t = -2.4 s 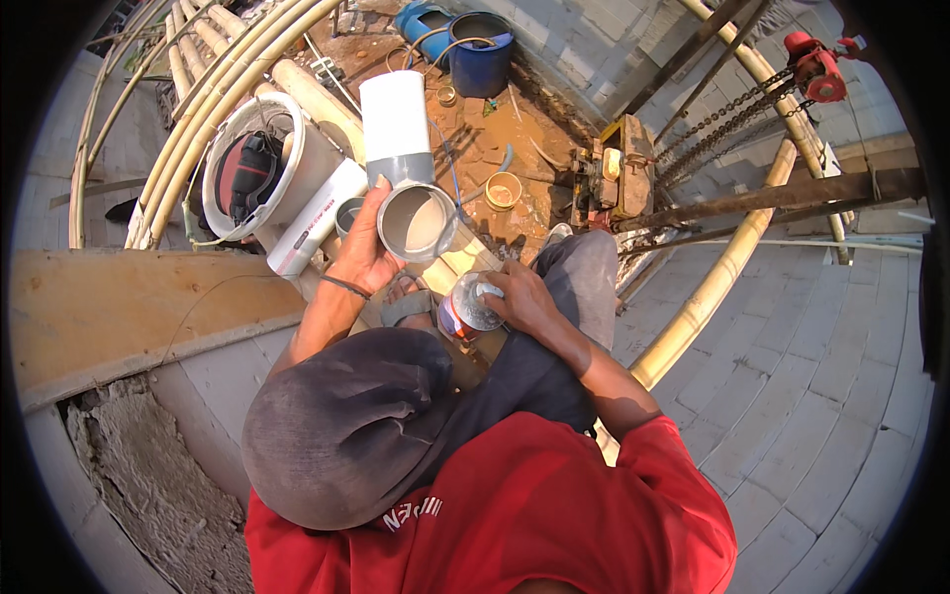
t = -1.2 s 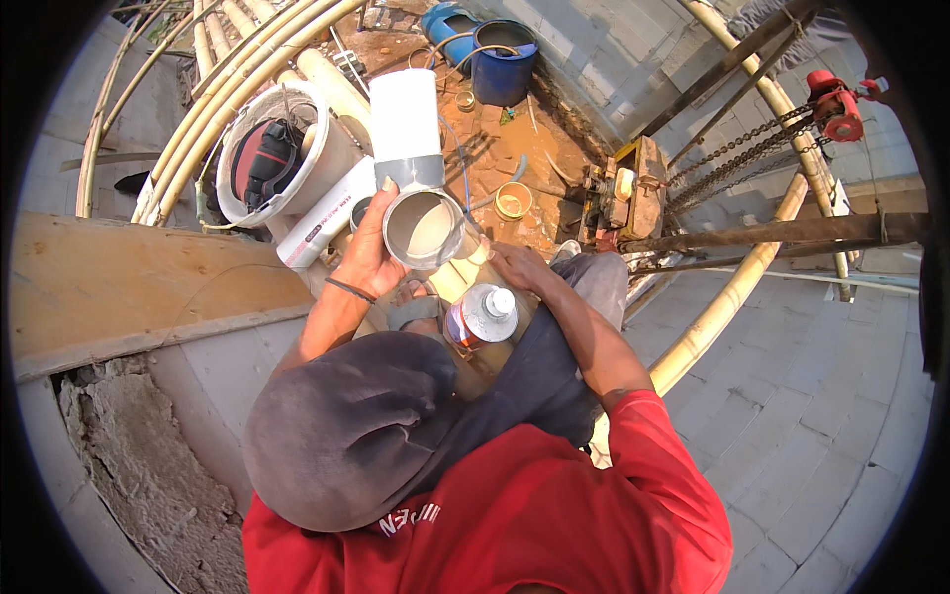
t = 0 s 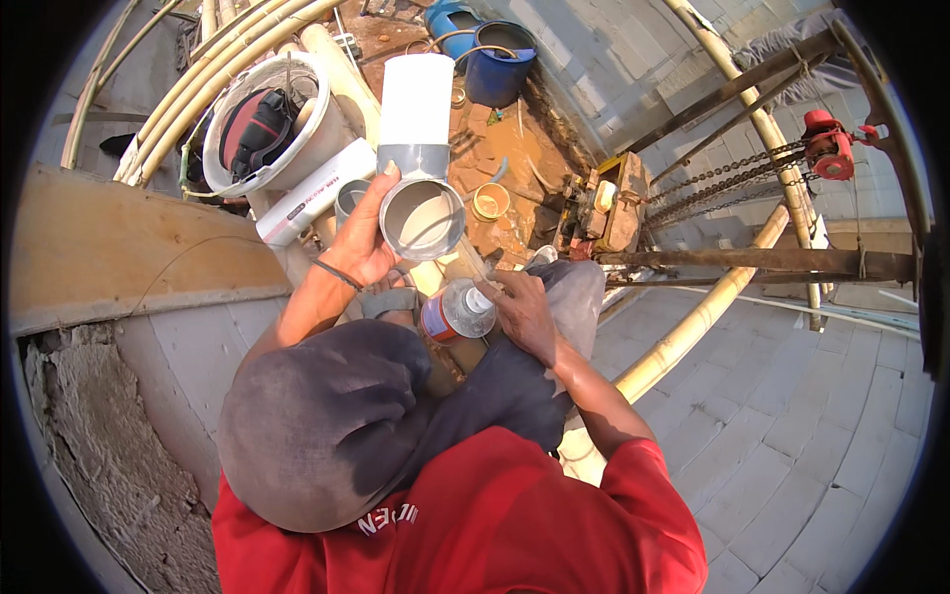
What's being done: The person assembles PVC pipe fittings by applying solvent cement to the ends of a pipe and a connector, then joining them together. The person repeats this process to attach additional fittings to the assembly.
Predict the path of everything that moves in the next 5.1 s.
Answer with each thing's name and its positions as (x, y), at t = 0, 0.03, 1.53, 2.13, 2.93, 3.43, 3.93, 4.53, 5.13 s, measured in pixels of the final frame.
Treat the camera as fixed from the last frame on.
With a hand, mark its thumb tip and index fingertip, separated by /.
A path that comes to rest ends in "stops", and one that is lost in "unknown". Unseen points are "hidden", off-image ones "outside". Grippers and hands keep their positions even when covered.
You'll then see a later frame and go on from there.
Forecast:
short white PVC pipe with gray elbow attached: (416, 151) (413, 153) (415, 192) (423, 201) (437, 216) (470, 236) (444, 229) (474, 240) (465, 201)
white cement can cap with applicator: (479, 298) (480, 299) (495, 288) (527, 276) (534, 295) (520, 256) (553, 250) (562, 197) (553, 181)
left hand: (391, 163)/(424, 178) (391, 166)/(424, 180) (398, 207)/(418, 215) (406, 215)/(424, 218) (423, 237)/(417, 218) (451, 256)/(440, 231) (397, 240)/(443, 247) (426, 268)/(449, 202) (438, 228)/(414, 181)
right hand: (502, 298)/(477, 276) (507, 290)/(483, 264) (493, 300)/(503, 266) (525, 288)/(547, 261) (532, 315)/(547, 263) (507, 278)/(549, 232) (538, 274)/(579, 214) (566, 218)/(573, 149) (534, 222)/(550, 154)

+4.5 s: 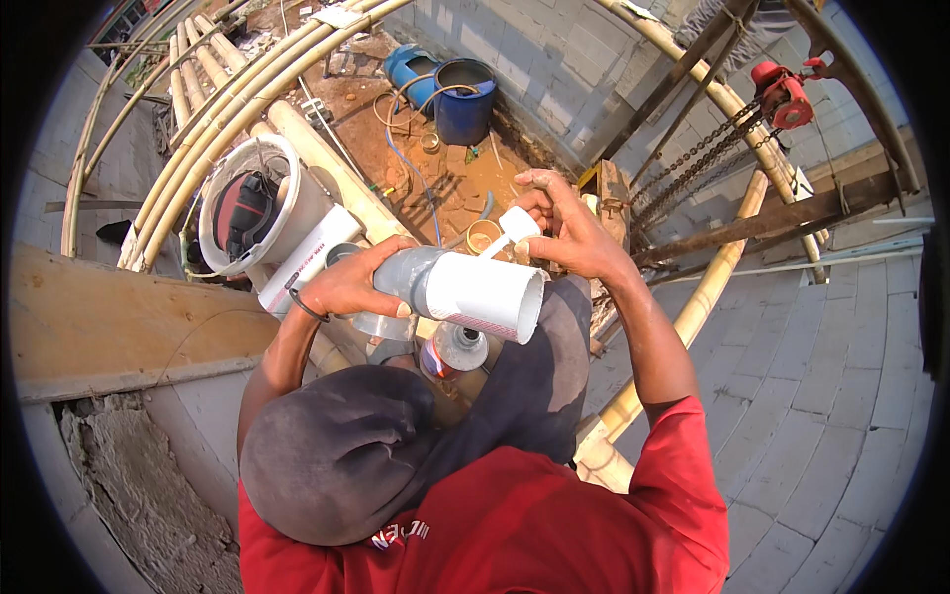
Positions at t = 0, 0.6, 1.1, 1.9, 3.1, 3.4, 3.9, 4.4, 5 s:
short white PVC pipe with gray elbow attached: (438, 284) (430, 249) (408, 221) (376, 306) (375, 288) stops
gray PVC elbow fitting: (341, 257) (341, 257) (341, 257) (341, 257) (342, 259) (416, 265) (460, 290) (463, 287) (455, 291)
white cement can cap with applicator: (515, 227) (499, 216) (502, 256) (528, 269) (477, 328) (493, 326) (512, 320) (486, 318) (490, 310)
left hand: (408, 316)/(421, 253) (417, 278)/(391, 239) (400, 231)/(404, 239) (373, 312)/(375, 322) (344, 285)/(325, 266) (393, 291)/(371, 249) (426, 316)/(410, 271) (427, 315)/(409, 271) (420, 316)/(401, 272)
right hand: (524, 246)/(519, 181) (493, 256)/(492, 193) (502, 278)/(515, 223) (527, 286)/(550, 237) (481, 345)/(474, 296) (494, 344)/(500, 291) (506, 339)/(529, 286) (483, 342)/(501, 287) (487, 326)/(503, 275)

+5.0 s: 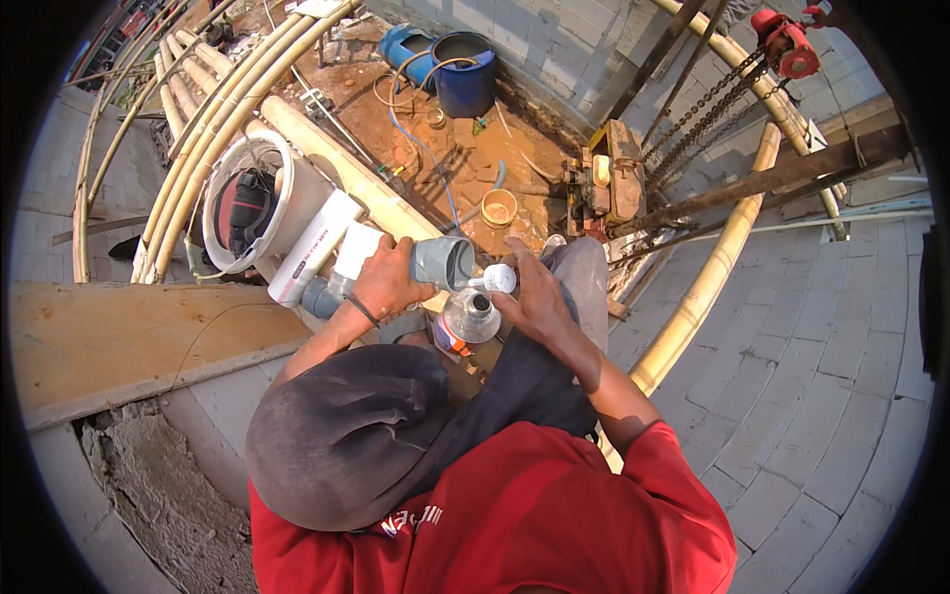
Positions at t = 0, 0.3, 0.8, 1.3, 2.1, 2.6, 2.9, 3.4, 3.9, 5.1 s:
gray PVC elbow fitting: (435, 263) (432, 268) (437, 271) (431, 271) (419, 296) (419, 292) (426, 271) (434, 276) (418, 285) (431, 237)
white cement can cap with applicator: (497, 279) (496, 256) (503, 234) (498, 258) (488, 301) (500, 291) (517, 284) (502, 278) (496, 259) (500, 256)
left hand: (427, 291)/(406, 249) (422, 287)/(405, 251) (428, 290)/(412, 261) (419, 279)/(402, 259) (405, 298)/(395, 290) (397, 278)/(390, 272) (413, 250)/(395, 228) (430, 236)/(414, 237) (417, 241)/(414, 261) (410, 230)/(393, 197)
right hand: (496, 296)/(507, 242) (495, 274)/(506, 219) (496, 249)/(524, 190) (497, 268)/(502, 206) (490, 313)/(487, 263) (498, 306)/(500, 254) (516, 299)/(526, 249) (504, 294)/(512, 237) (495, 284)/(504, 229) (503, 278)/(501, 220)

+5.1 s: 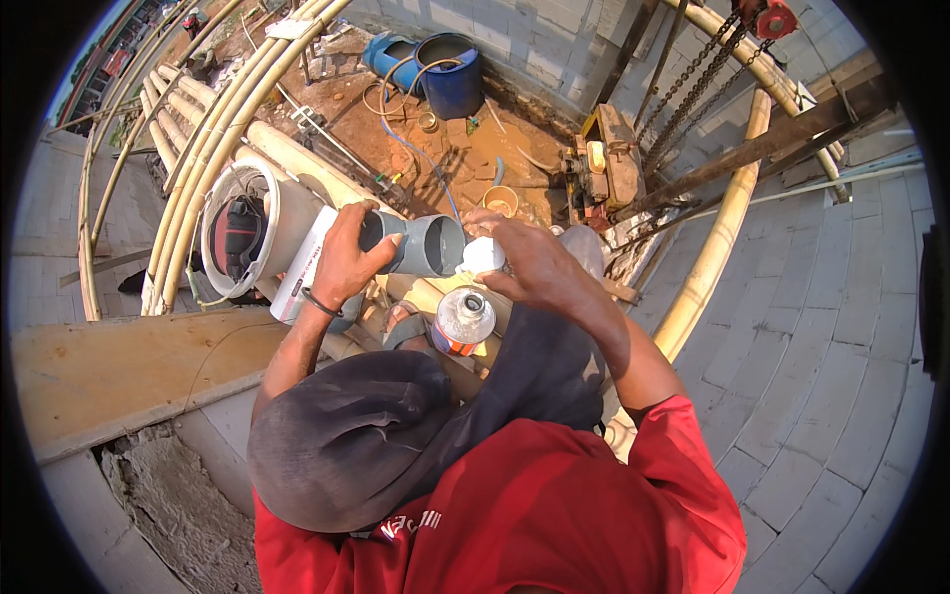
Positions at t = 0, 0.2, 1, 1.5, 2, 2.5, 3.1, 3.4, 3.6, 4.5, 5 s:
short white PVC pipe with gray elbow attached: (347, 309) (347, 309) (347, 309) (347, 309) (347, 309) (344, 286) (325, 271) (364, 256) (384, 258) (397, 266) (412, 255)
gray PVC elbow fitting: (411, 244) (411, 235) (386, 233) (378, 253) (379, 287) (374, 309) stops
white cement can cap with applicator: (481, 255) (479, 239) (491, 230) (507, 251) (480, 303) (477, 305) (478, 300) (494, 295) (500, 293) (515, 271) (514, 243)
left hand: (393, 239)/(375, 209) (400, 251)/(374, 210) (399, 264)/(358, 222) (389, 269)/(352, 245) (393, 293)/(362, 294) (353, 326)/(329, 305) (339, 317)/(301, 288) (359, 308)/(332, 257) (366, 308)/(351, 254) (371, 317)/(366, 260) (370, 309)/(367, 251)
right hand: (487, 277)/(477, 219) (481, 263)/(489, 200) (486, 247)/(505, 199) (505, 264)/(519, 226) (488, 318)/(478, 273) (483, 321)/(470, 274) (485, 316)/(475, 266) (496, 309)/(493, 257) (501, 308)/(505, 257) (510, 290)/(533, 234) (504, 266)/(527, 215)

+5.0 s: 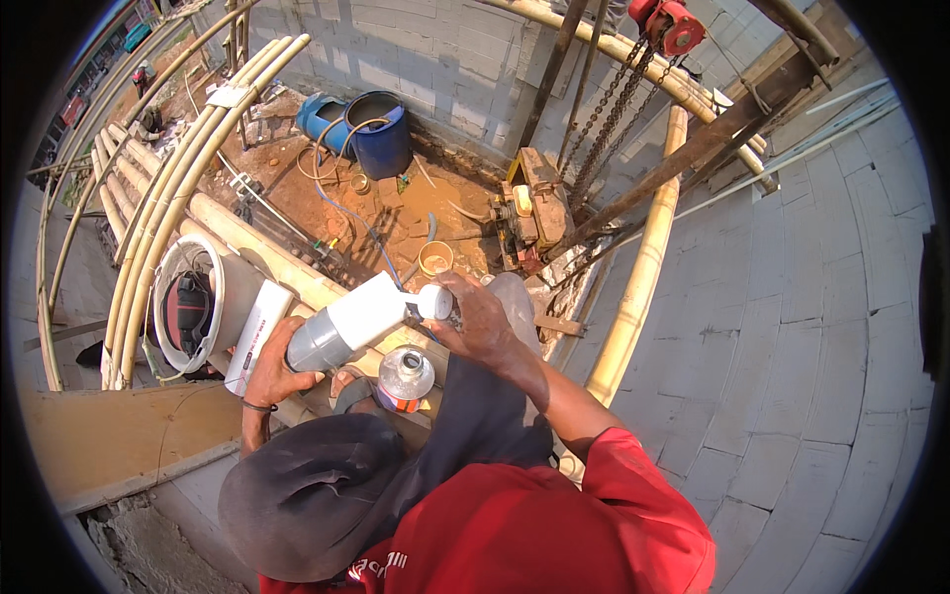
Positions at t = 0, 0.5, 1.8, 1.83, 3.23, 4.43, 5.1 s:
short white PVC pipe with gray elbow attached: (340, 327) (359, 333) (276, 366) (274, 367) (278, 339) (287, 358) (289, 342)
white cement can cap with applicator: (432, 301) (415, 300) (421, 274) (420, 274) (422, 348) (445, 327) (424, 291)
left hand: (315, 381)/(304, 327) (299, 356)/(292, 319) (318, 371)/(303, 323) (320, 372)/(305, 324) (278, 343)/(287, 326) (285, 341)/(296, 336) (289, 338)/(304, 332)
right hand: (428, 324)/(439, 274) (411, 321)/(425, 279) (416, 299)/(425, 247) (416, 297)/(425, 244) (427, 358)/(411, 319) (446, 342)/(445, 291) (418, 310)/(437, 263)

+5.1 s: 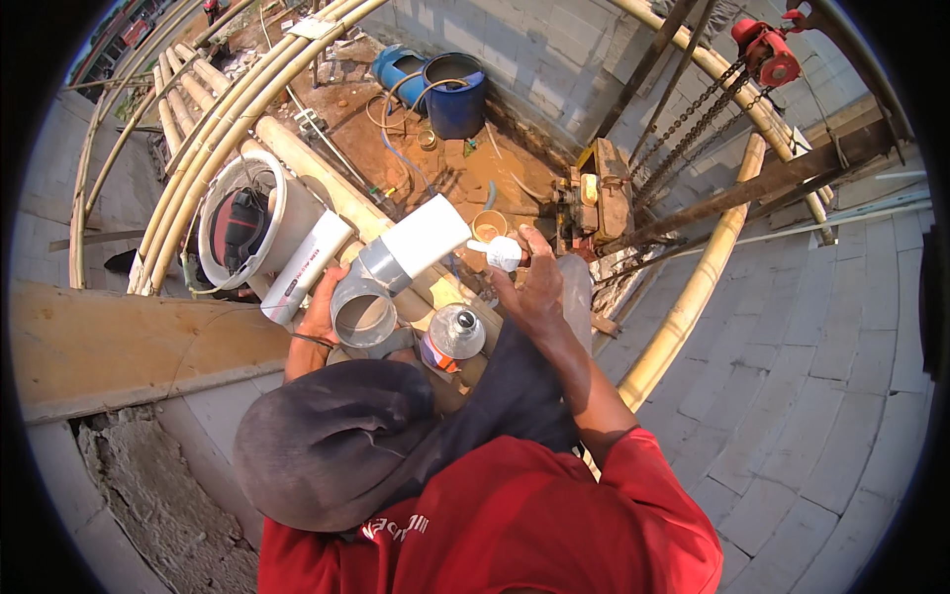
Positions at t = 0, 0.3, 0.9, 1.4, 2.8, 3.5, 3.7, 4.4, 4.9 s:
short white PVC pipe with gray elbow attached: (389, 264) (398, 259) (401, 253) (394, 231) (306, 239) (278, 246) (276, 242) (267, 248) (297, 249)
gray PVC elbow fitting: (352, 290) (352, 290) (352, 290) (352, 290) (352, 290) (352, 290) (352, 290) (369, 246) (389, 159)
white cement can cap with applicator: (502, 252) (507, 237) (498, 199) (518, 219) (483, 300) (470, 317) stops
left hand: (348, 268)/(362, 265) (371, 288)/(361, 255) (373, 292)/(390, 281) (371, 283)/(356, 236) (277, 274)/(282, 248) (257, 286)/(258, 260) (253, 284)/(256, 257) (229, 288)/(246, 248) (239, 271)/(267, 248)
right hand: (492, 270)/(526, 228) (494, 255)/(530, 213) (497, 215)/(518, 163) (503, 237)/(542, 196) (485, 320)/(483, 266) (412, 318)/(420, 261) (357, 302)/(399, 279) (367, 255)/(391, 221) (418, 188)/(397, 119)

